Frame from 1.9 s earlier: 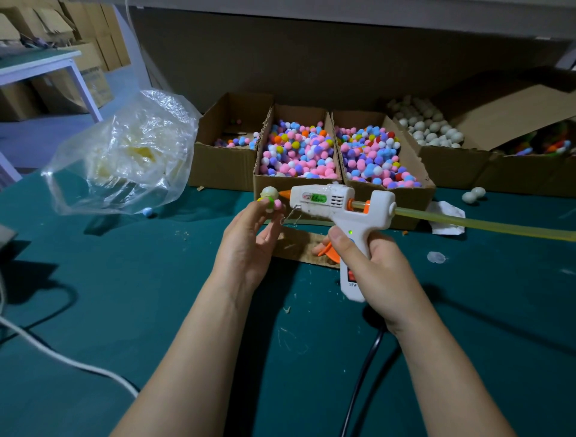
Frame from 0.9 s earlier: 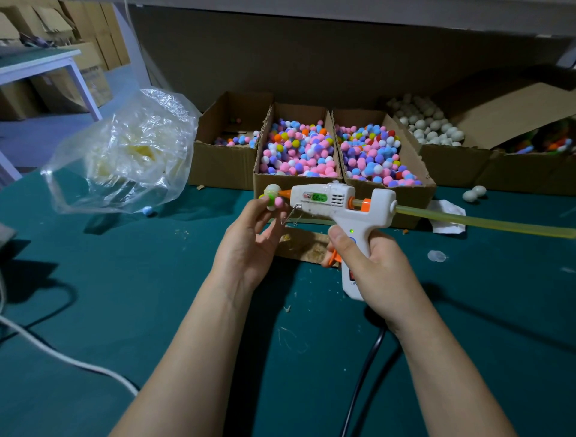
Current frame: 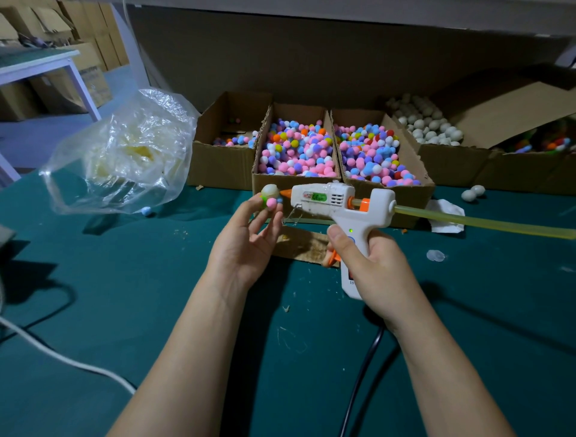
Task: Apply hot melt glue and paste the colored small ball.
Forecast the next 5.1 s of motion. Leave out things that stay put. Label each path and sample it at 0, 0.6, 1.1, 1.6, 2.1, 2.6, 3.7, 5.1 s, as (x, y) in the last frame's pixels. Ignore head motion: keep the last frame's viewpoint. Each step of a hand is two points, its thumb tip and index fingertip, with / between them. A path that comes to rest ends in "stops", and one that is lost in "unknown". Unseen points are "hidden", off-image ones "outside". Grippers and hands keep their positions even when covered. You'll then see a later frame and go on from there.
white hot glue gun: (350, 215) (350, 215) (345, 216) (342, 216) (343, 215) (346, 215) (347, 214) (355, 229)
white ball decorated with pom-poms: (270, 196) (270, 195) (269, 193) (271, 194) (271, 194) (269, 193) (266, 194) (251, 201)
left hand: (269, 198)/(273, 194) (275, 202)/(275, 198) (274, 200)/(273, 198) (276, 199)/(275, 199) (277, 200)/(276, 200) (269, 195)/(271, 195) (263, 195)/(275, 195) (244, 201)/(249, 204)
right hand: (330, 226)/(337, 263) (330, 226)/(335, 259) (325, 227)/(322, 239) (323, 229)/(320, 240) (323, 228)/(323, 244) (325, 227)/(326, 239) (328, 224)/(326, 242) (347, 241)/(356, 242)

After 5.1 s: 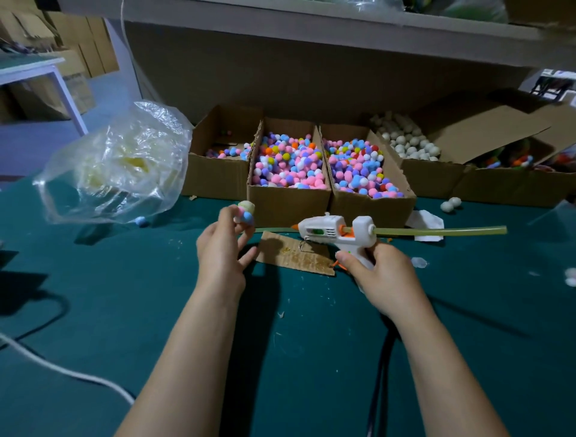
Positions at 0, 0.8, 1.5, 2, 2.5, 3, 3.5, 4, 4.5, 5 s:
white hot glue gun: (345, 238) (368, 227) (355, 240) (370, 238) (378, 231) (388, 217) (376, 221) (368, 243) (360, 256) (356, 258)
white ball decorated with pom-poms: (246, 212) (264, 219) (256, 210) (271, 217) (277, 220) (279, 209) (290, 214) (272, 206) (273, 205) (279, 206)
small cardboard scrap: (295, 253) (304, 247) (306, 242) (314, 248) (316, 252) (314, 257) stops
left hand: (240, 211)/(244, 214) (258, 217)/(264, 220) (250, 209)/(256, 209) (263, 214)/(269, 216) (269, 219)/(276, 222) (269, 204)/(279, 210) (283, 209)/(296, 221) (269, 207)/(290, 212) (274, 209)/(292, 210) (280, 209)/(300, 212)
right hand: (338, 249)/(345, 250) (357, 238)/(363, 243) (346, 251)/(357, 255) (355, 248)/(360, 259) (368, 233)/(363, 243) (379, 221)/(365, 239) (371, 227)/(353, 240) (357, 243)/(356, 264) (355, 254)/(387, 296) (326, 218)/(325, 215)

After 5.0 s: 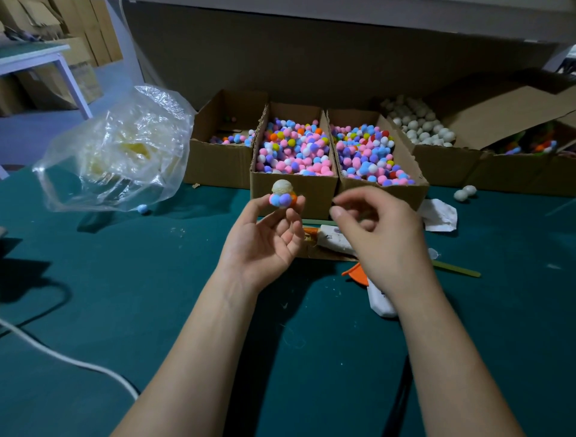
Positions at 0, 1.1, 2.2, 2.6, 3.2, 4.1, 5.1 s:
white ball decorated with pom-poms: (283, 193) (277, 192) (288, 195) (293, 199) (295, 200) (299, 191) (301, 188)
purple pom-pom: hidden hidden (309, 206) (311, 204) (326, 187) (317, 195) (313, 192)
left hand: (284, 197)/(305, 199) (273, 193)/(292, 197) (284, 197)/(303, 200) (288, 200)/(304, 204) (291, 200)/(302, 204) (301, 198)/(296, 190) (304, 194)/(297, 184)
right hand: (332, 206)/(331, 203) (347, 168)/(354, 178) (307, 202)/(313, 197) (308, 203)/(313, 198) (323, 189)/(330, 180) (314, 194)/(318, 187) (314, 192)/(315, 188)

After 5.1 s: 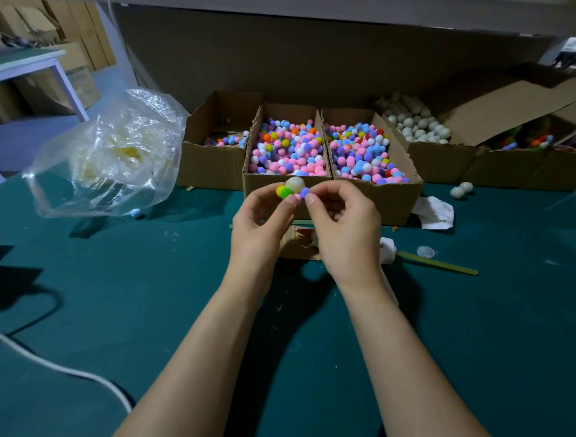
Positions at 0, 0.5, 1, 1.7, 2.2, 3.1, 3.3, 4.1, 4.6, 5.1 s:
white ball decorated with pom-poms: (292, 189) (261, 188) (276, 182) (290, 189) (307, 200) (238, 181) (238, 180) (270, 181) (284, 190) (274, 198)
purple pom-pom: (304, 193) (265, 184) (271, 181) (280, 191) (301, 204) (232, 181) (232, 181) (273, 186) (290, 198) (275, 207)
left hand: (296, 195)/(289, 184) (265, 195)/(269, 190) (271, 194)/(293, 184) (289, 201)/(313, 194) (296, 208)/(317, 193) (237, 191)/(248, 183) (236, 190)/(248, 181) (267, 188)/(274, 176) (282, 198)/(280, 182) (272, 193)/(274, 187)
right hand: (306, 192)/(306, 189) (294, 169)/(298, 155) (310, 176)/(301, 172) (321, 188)/(312, 198) (343, 188)/(327, 209) (271, 157)/(271, 146) (272, 167)/(277, 158) (282, 176)/(286, 169) (307, 181)/(291, 172) (293, 183)/(294, 174)

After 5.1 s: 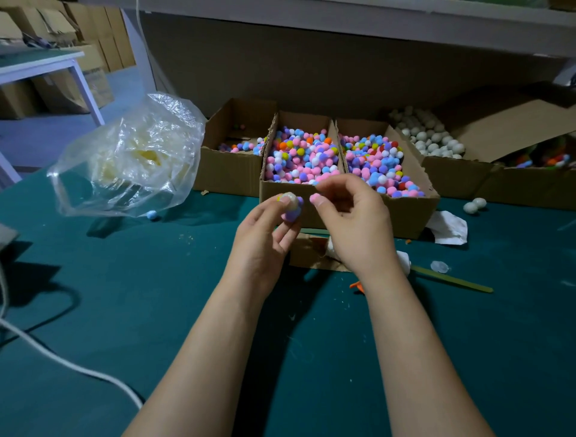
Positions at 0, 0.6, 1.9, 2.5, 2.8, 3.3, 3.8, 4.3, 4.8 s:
white ball decorated with pom-poms: (291, 206) (295, 200) (269, 191) (247, 119) (248, 139) (270, 188) (307, 207) (299, 207) (295, 209)
purple pom-pom: (292, 215) (296, 210) (271, 198) (250, 125) (253, 145) (273, 195) (308, 220) (301, 221) (296, 221)
pink pom-pom: hidden (303, 200) (273, 188) (250, 114) (254, 134) (274, 183) (316, 213) (308, 214) (304, 215)
orange pom-pom: hidden hidden hidden hidden (293, 167) (298, 155) (320, 198) (311, 204) (305, 207)
left hand: (289, 201)/(291, 196) (290, 197)/(295, 191) (265, 184)/(273, 185) (243, 112)/(248, 113) (247, 132)/(251, 134) (265, 178)/(275, 182) (304, 202)/(304, 194) (300, 201)/(298, 197) (295, 203)/(297, 200)
right hand: (312, 193)/(314, 184) (302, 196)/(303, 194) (318, 166)/(313, 161) (289, 169)/(283, 166) (297, 169)/(285, 164) (299, 156)/(301, 149) (322, 199)/(321, 191) (309, 211)/(308, 201) (307, 214)/(303, 200)

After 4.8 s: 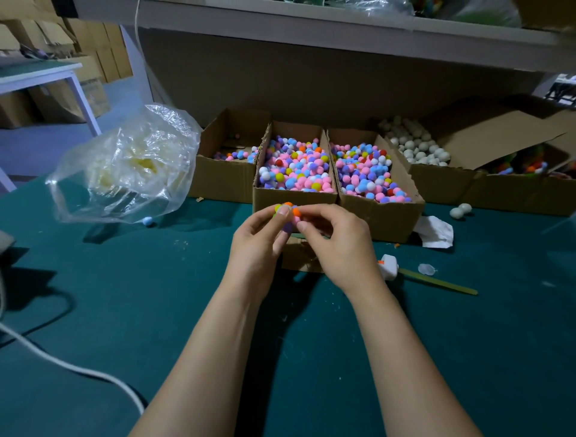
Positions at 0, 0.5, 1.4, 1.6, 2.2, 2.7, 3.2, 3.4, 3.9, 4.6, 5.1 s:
purple pom-pom: (288, 226) (288, 224) (279, 223) (283, 223) hidden hidden hidden hidden hidden (277, 211) (273, 211)
orange pom-pom: (296, 213) (302, 210) (289, 208) (292, 208) (302, 215) (297, 219) (291, 220) (289, 220) (284, 220) (295, 221) (291, 222)
yellow pom-pom: hidden hidden hidden hidden (303, 206) (299, 212) (300, 213) (297, 213) (292, 215) (302, 216) (298, 215)
light blue pom-pom: hidden hidden hidden hidden hidden hidden hidden hidden hidden (312, 202) (299, 206)
right hand: (298, 218)/(295, 205) (309, 208)/(302, 202) (322, 178)/(325, 169) (313, 180)/(312, 174) (305, 203)/(303, 198) (302, 216)/(297, 202) (300, 216)/(299, 213) (299, 215)/(297, 206) (346, 188)/(355, 187) (306, 200)/(310, 197) (299, 211)/(298, 198)

